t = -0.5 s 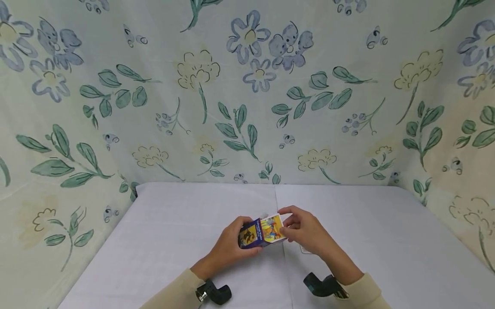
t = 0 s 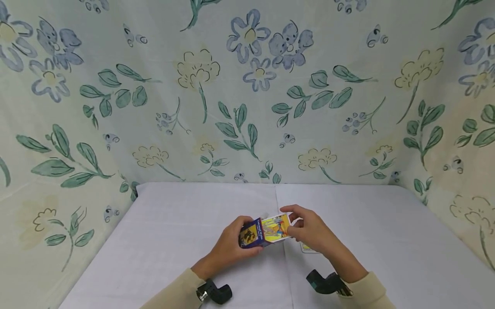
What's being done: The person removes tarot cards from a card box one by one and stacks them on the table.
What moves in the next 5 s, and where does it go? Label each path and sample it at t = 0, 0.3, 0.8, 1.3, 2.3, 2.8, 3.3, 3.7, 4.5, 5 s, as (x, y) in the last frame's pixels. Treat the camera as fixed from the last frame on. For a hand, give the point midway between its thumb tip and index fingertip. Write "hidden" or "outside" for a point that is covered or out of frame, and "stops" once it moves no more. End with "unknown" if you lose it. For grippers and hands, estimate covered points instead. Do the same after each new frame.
yellow tarot card with robed figure: (273, 228) (276, 226) (281, 225) (282, 230) (292, 211) (299, 212) (308, 213) (313, 218) (311, 228) (310, 230)
right hand: (287, 221) (289, 219) (295, 217) (293, 222) (302, 216) (310, 216) (318, 212) (323, 217) (320, 223) (320, 226)

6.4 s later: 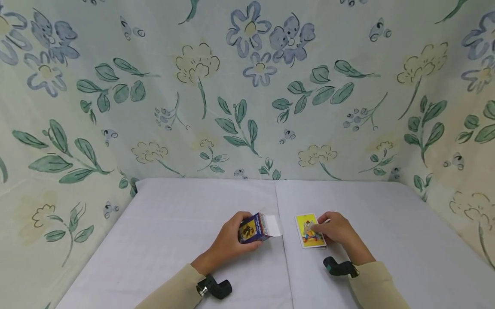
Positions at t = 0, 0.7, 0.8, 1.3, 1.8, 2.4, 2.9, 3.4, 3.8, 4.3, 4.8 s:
right hand: (322, 228) (321, 231) (321, 231) (321, 230) (321, 230) (321, 230) (313, 224) (301, 219) (290, 219) (279, 221) (275, 228)

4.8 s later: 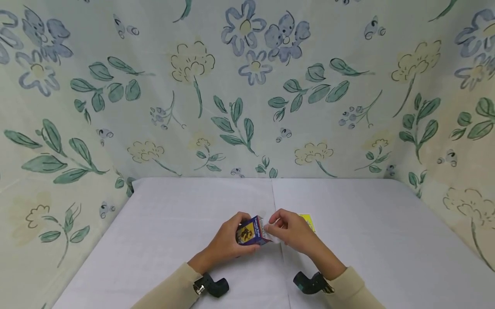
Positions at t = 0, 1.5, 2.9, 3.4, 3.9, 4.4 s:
yellow tarot card with green-clad figure: hidden (266, 228) (276, 222) stops
right hand: (272, 226) (275, 222) (293, 214) (294, 215) (292, 217) (292, 218)

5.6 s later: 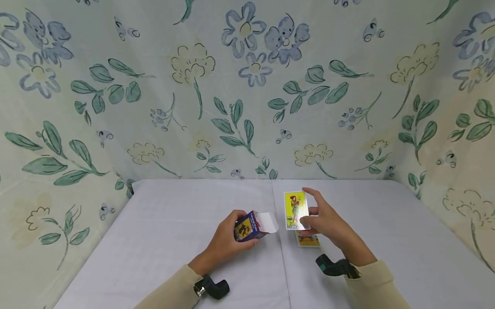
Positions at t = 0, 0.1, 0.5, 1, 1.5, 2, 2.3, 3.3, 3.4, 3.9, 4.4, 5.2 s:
yellow tarot card with green-clad figure: (297, 210) (298, 210) (307, 212) (306, 219) (306, 224) (305, 227) (307, 228) (306, 228) (307, 228) (305, 230) (305, 230) (311, 238)
right hand: (306, 205) (308, 204) (315, 204) (316, 212) (315, 217) stops

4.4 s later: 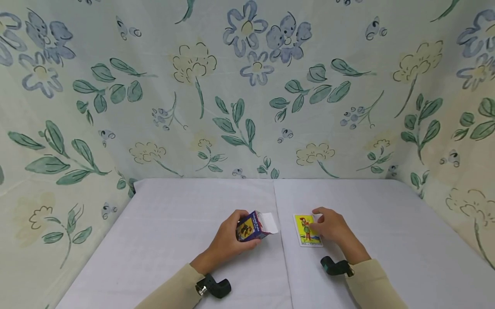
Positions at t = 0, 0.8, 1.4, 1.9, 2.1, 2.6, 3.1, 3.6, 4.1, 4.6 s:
yellow tarot card with green-clad figure: (308, 230) (314, 238) stops
right hand: (318, 221) (316, 219) (303, 213) (292, 213) (288, 214) (281, 216) (276, 220) (271, 224) (267, 227) (268, 228)

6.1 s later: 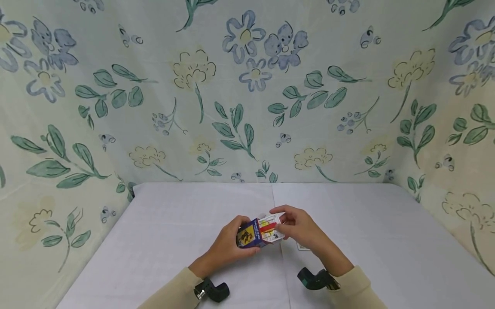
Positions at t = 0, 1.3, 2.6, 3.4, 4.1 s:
white tarot card with red-robed figure: (269, 228) (278, 222) (295, 207) (297, 211) (310, 212)
right hand: (276, 220) (293, 216) (300, 207) (305, 207) (316, 206)

